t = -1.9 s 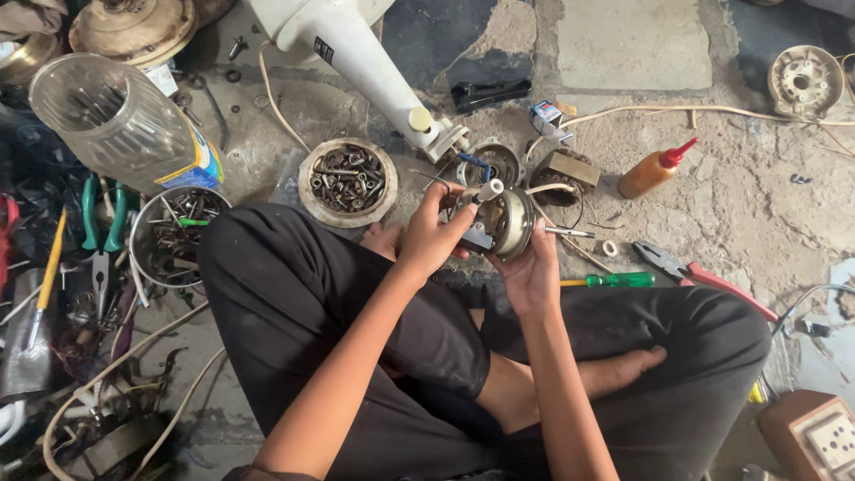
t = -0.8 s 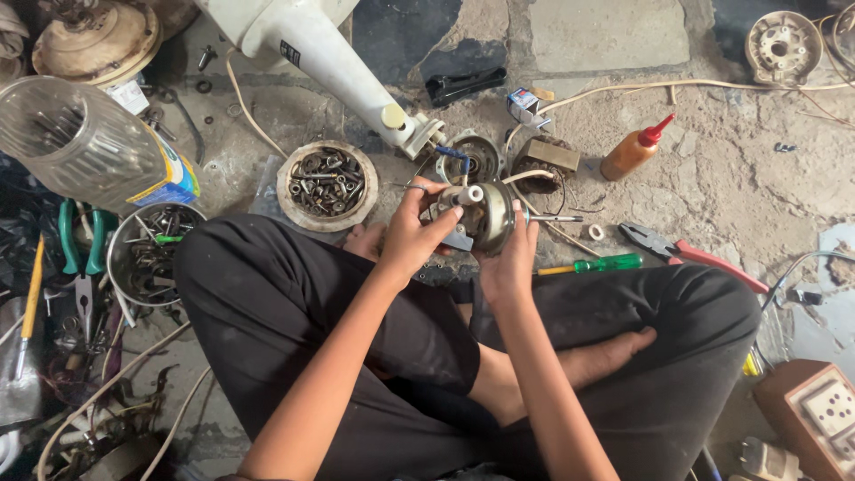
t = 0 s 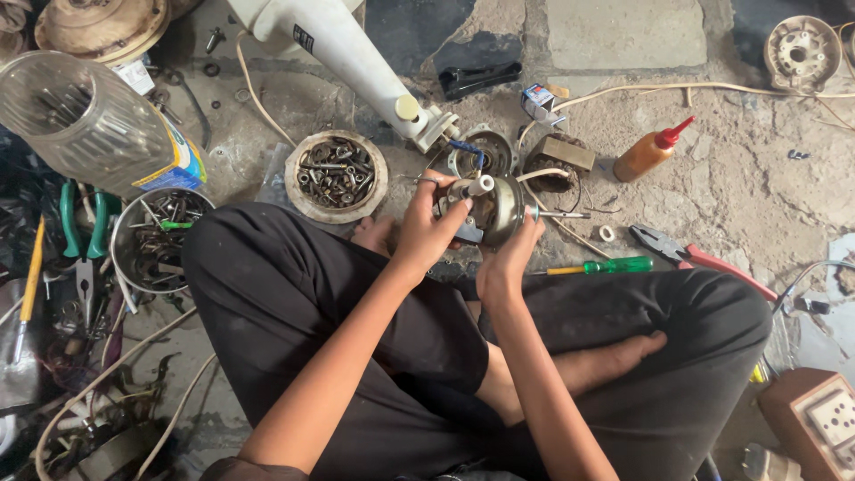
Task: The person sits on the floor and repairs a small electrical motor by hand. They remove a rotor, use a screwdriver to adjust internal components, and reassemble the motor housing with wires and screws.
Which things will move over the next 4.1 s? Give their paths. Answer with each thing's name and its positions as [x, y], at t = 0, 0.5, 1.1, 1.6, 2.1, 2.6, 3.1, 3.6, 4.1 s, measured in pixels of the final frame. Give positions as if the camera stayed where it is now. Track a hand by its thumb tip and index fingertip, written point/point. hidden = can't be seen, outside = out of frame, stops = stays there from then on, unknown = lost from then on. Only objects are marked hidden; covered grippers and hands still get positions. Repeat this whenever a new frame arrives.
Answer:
cream plastic fan gearbox: [462, 204] [465, 202] [466, 197] [468, 193] [461, 190] [446, 200] [404, 200] [127, 420] [213, 429]
round metal motor end cover: [502, 211] [506, 212] [500, 208] [498, 205] [491, 210] [475, 201] [486, 214] [474, 223] [486, 231]
motor rotor with steel shaft: [529, 214] [533, 214] [535, 207] [537, 208] [525, 205] [507, 205] [521, 223] [501, 223] [513, 228]
left hand: [469, 202]/[458, 185] [469, 202]/[457, 182] [466, 199]/[460, 185] [465, 196]/[461, 186] [484, 191]/[462, 180] [463, 191]/[454, 183] [420, 204]/[400, 186] [102, 402]/[63, 401] [484, 209]/[451, 204]
right hand: [530, 214]/[525, 204] [531, 220]/[531, 209] [531, 209]/[543, 199] [532, 209]/[550, 198] [520, 216]/[538, 200] [520, 218]/[523, 216] [529, 222]/[530, 231] [514, 221]/[514, 228] [514, 227]/[520, 222]

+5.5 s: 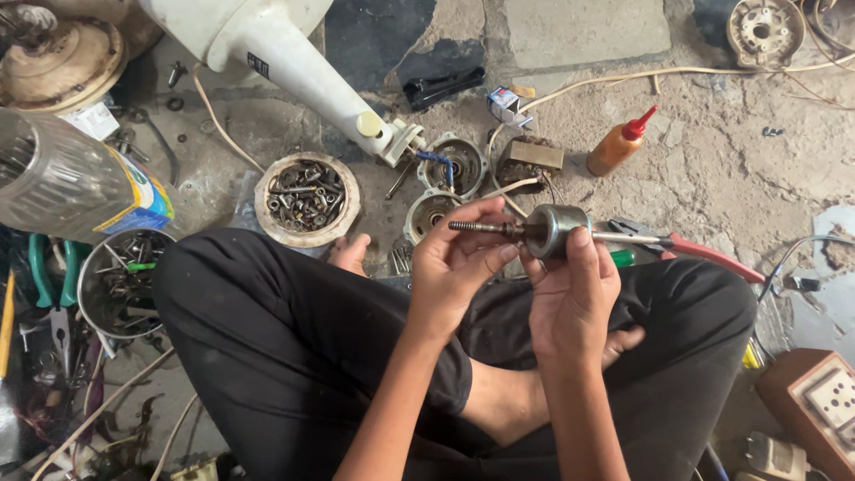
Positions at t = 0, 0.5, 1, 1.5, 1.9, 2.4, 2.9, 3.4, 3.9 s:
motor rotor with steel shaft: [557, 231] [605, 221] [605, 227] [600, 225] [592, 225] [552, 234] [585, 262] stops
yellow tester screwdriver: [752, 354] [752, 354] [752, 354] [752, 354] [752, 354] [752, 354] [752, 354] [752, 354] outside
left hand: [508, 251]/[498, 205] [395, 223]/[386, 202] [427, 237]/[439, 223] [434, 230]/[437, 224] [412, 216]/[404, 209] [415, 224]/[404, 201] [359, 208]/[348, 194] [284, 244]/[269, 201] [369, 209]/[370, 196]
right hand: [586, 234]/[568, 224] [634, 224]/[612, 217] [644, 225]/[623, 221] [640, 225]/[620, 220] [622, 223]/[606, 218] [538, 224]/[544, 228] [645, 255]/[656, 248] [758, 368]/[761, 357] [742, 318]/[748, 309]

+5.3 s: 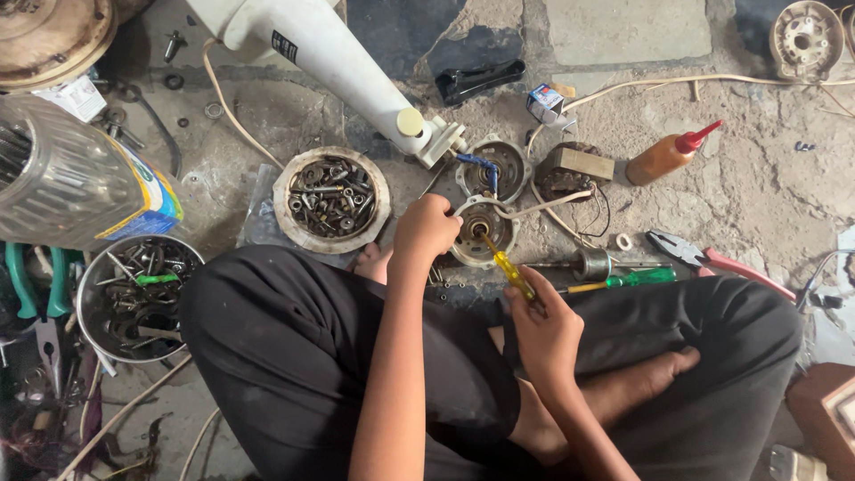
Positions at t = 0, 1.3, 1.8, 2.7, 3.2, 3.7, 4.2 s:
yellow tester screwdriver: [513, 274] [494, 270] [500, 266] [525, 276] [492, 317] [484, 316] [484, 316]
small dark washer: hidden hidden hidden [457, 233] [474, 236] [470, 250] [474, 249]
left hand: [460, 219]/[449, 222] [430, 229]/[431, 218] [428, 231]/[436, 225] [458, 242]/[462, 215] [467, 240]/[464, 224] [461, 254]/[450, 240] [465, 253]/[457, 235]
right hand: [514, 292]/[524, 269] [502, 286]/[503, 257] [514, 282]/[508, 261] [548, 297]/[538, 270] [507, 305]/[509, 279] [484, 261]/[485, 235] [489, 255]/[487, 240]

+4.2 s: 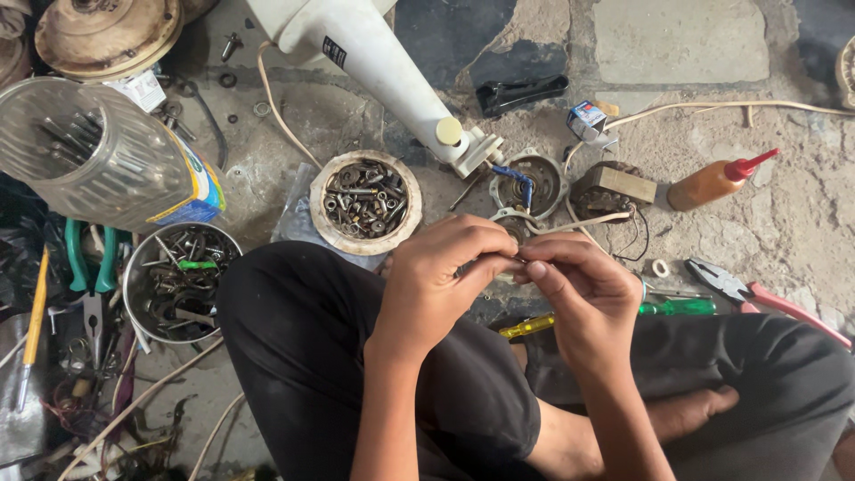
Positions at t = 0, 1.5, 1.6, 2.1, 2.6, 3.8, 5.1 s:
small dark washer: [520, 259] [417, 208] [396, 201] [408, 246] [589, 305] [677, 348] [560, 265]
left hand: [512, 261]/[507, 243] [360, 231]/[345, 227] [326, 229]/[307, 227] [399, 254]/[385, 244] [446, 245]/[448, 240] [672, 372]/[674, 347] [485, 288]/[483, 268]
right hand: [533, 267]/[532, 252] [424, 212]/[427, 203] [399, 202]/[402, 194] [427, 243]/[419, 232] [601, 298]/[599, 287] [699, 351]/[719, 341] [564, 278]/[569, 265]

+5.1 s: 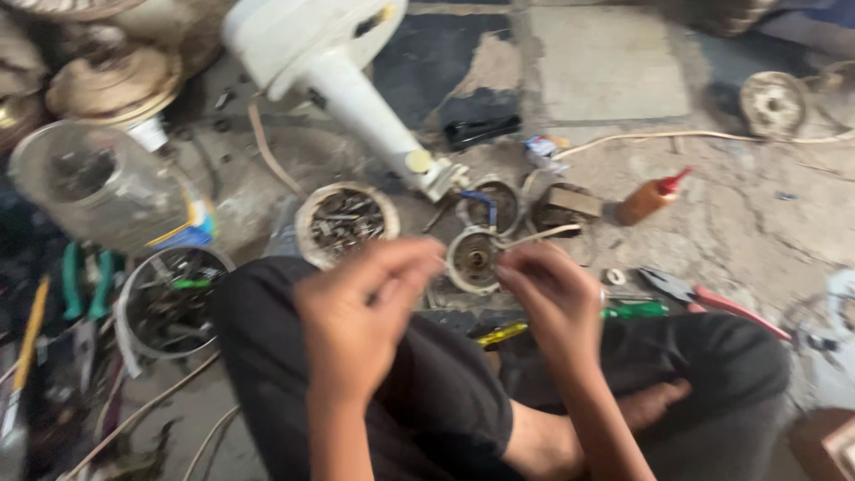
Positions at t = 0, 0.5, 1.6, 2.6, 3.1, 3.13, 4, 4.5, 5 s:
motor rotor with steel shaft: [559, 290] [559, 290] [588, 299] [624, 262] [620, 266] [619, 266] [614, 265] [593, 246] [564, 271]
small dark washer: [498, 265] [365, 249] [599, 286] [662, 227] [659, 229] [658, 229] [627, 255] hidden hidden
left hand: [424, 268]/[420, 250] [343, 243]/[343, 229] [545, 293]/[542, 291] [637, 275]/[637, 232] [635, 278]/[631, 233] [635, 277]/[631, 233] [627, 294]/[623, 226] [611, 270]/[583, 201] [521, 233]/[513, 219]
right hand: [502, 275]/[505, 264] [387, 250]/[385, 243] [610, 287]/[606, 281] [673, 238]/[682, 232] [665, 238]/[675, 231] [662, 238]/[673, 232] [627, 267]/[651, 235] [615, 276]/[610, 244] [565, 286]/[551, 268]

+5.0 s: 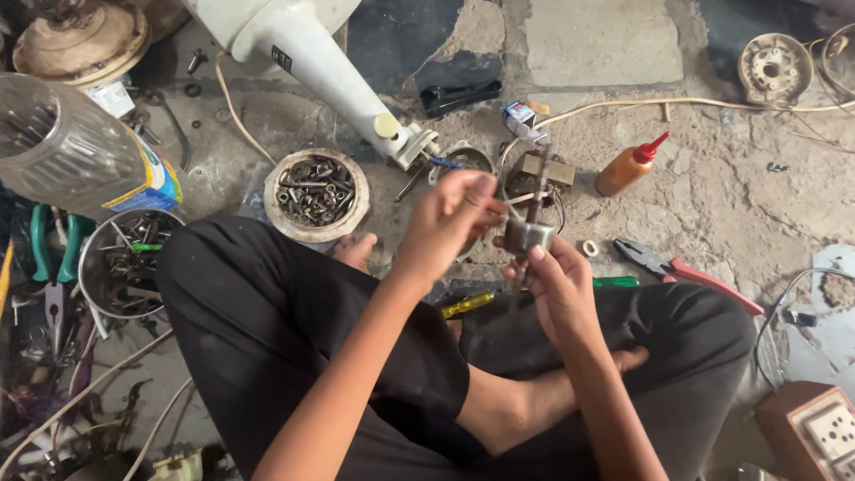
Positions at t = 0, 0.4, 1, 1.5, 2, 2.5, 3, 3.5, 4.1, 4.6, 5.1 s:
round metal motor end cover: [464, 240] [459, 236] [460, 230] [452, 218] [446, 211] [462, 219] [466, 226] [452, 233] [453, 231] [456, 234] [460, 232]
motor rotor with steel shaft: [528, 237] [510, 287] [483, 246] [472, 222] [469, 212] [482, 217] [486, 224] [474, 232] [478, 236] stops
motor stator with wire windings: [541, 178] [541, 178] [541, 178] [541, 178] [541, 178] [541, 178] [541, 178] [546, 183] [543, 178] [558, 200] [582, 206]
left hand: [484, 196]/[481, 182] [444, 233]/[434, 212] [462, 241]/[452, 215] [433, 191]/[445, 197] [426, 187]/[448, 186] [446, 189]/[464, 195] [442, 196]/[465, 198] [432, 199]/[458, 207] [445, 197]/[463, 209] [447, 198]/[463, 208] [456, 197]/[466, 210]
right hand: [528, 252]/[517, 234] [495, 300]/[509, 280] [482, 271]/[493, 228] [472, 252]/[473, 195] [472, 242]/[470, 185] [478, 229]/[494, 203] [644, 158]/[648, 142] [560, 168]/[566, 177] [524, 170]/[559, 185] [571, 185]/[558, 186] [587, 191]/[589, 188]

